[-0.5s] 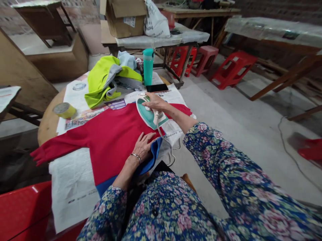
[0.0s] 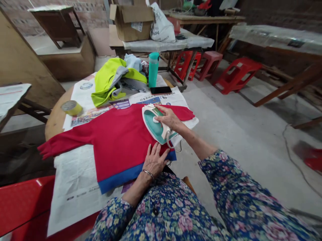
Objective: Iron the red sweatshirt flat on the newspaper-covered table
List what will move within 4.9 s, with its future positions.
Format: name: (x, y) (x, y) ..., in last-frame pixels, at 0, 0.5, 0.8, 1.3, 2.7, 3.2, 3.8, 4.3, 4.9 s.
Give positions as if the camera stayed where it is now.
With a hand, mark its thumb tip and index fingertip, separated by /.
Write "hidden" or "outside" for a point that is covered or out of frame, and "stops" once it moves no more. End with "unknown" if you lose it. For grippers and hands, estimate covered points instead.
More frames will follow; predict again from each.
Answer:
teal and white iron: (157, 123) (152, 112) (157, 122) (148, 113) (155, 121) (142, 112) (133, 116) (140, 118) (132, 111)
right hand: (153, 118)/(149, 105) (146, 107)/(147, 95) (154, 119)/(150, 104) (141, 108)/(139, 97) (151, 119)/(144, 107) (135, 110)/(129, 98) (130, 113)/(122, 104) (138, 116)/(129, 107) (127, 110)/(120, 100)

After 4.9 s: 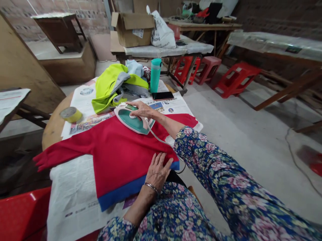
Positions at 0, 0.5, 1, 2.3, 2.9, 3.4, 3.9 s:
teal and white iron: (134, 118) (148, 128) (135, 123) (130, 120) (131, 121) (131, 132) (136, 135)
left hand: (167, 167)/(173, 159) (167, 168)/(173, 159) (166, 167)/(173, 159) (169, 171)/(173, 162) (169, 171)/(173, 163) (138, 149)/(139, 154) (139, 128)/(125, 120)
right hand: (129, 116)/(121, 106) (149, 128)/(137, 119) (134, 122)/(125, 113) (126, 113)/(123, 105) (128, 111)/(132, 110) (121, 124)/(123, 125) (142, 128)/(136, 128)

